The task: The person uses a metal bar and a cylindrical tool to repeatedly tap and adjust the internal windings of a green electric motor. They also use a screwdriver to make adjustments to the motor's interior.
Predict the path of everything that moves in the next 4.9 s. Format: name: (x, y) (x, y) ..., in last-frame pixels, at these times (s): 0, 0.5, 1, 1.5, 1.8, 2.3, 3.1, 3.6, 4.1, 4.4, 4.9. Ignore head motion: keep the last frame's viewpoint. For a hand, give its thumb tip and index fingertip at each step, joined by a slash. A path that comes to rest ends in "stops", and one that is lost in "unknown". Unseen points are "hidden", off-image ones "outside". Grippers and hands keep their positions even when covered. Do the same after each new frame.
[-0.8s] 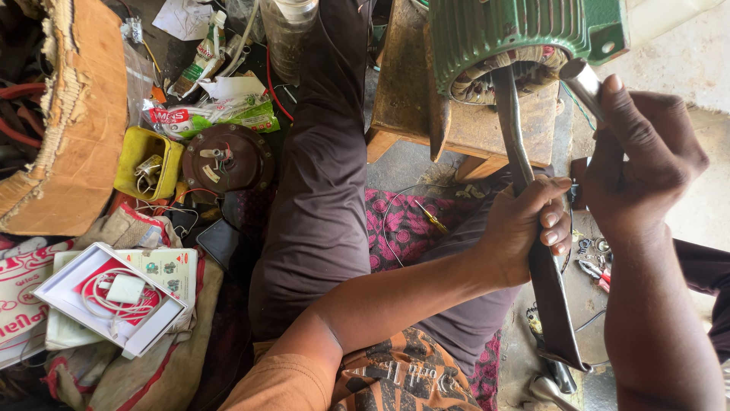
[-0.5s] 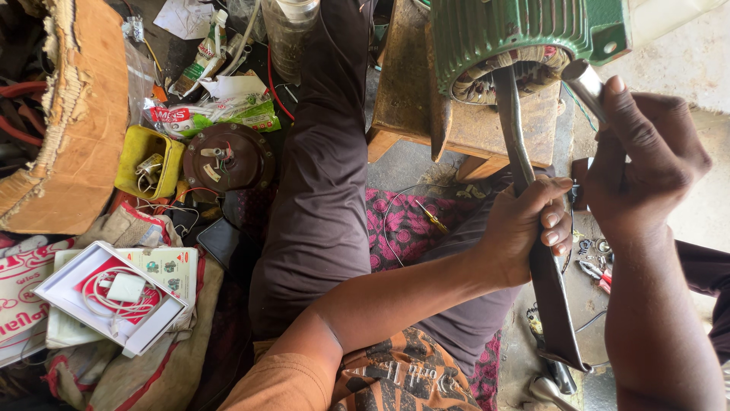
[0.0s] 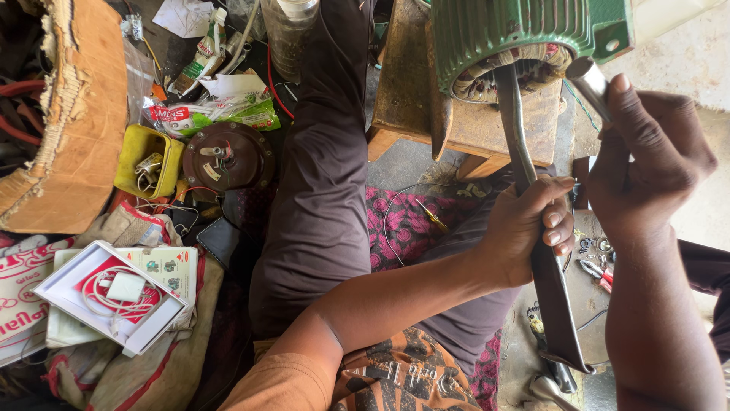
cylindrical steel rod: (594, 89) (597, 88) (601, 86) (562, 98) (567, 96) (573, 93) (568, 90) (589, 87) (587, 89) (556, 94) (571, 89)
right hand: (631, 132)/(619, 95) (632, 129)/(620, 94) (634, 125)/(622, 92) (595, 119)/(577, 92) (603, 122)/(584, 91) (608, 121)/(589, 91) (598, 116)/(582, 87) (621, 118)/(606, 83) (610, 109)/(602, 78) (590, 121)/(569, 93) (596, 115)/(581, 80)

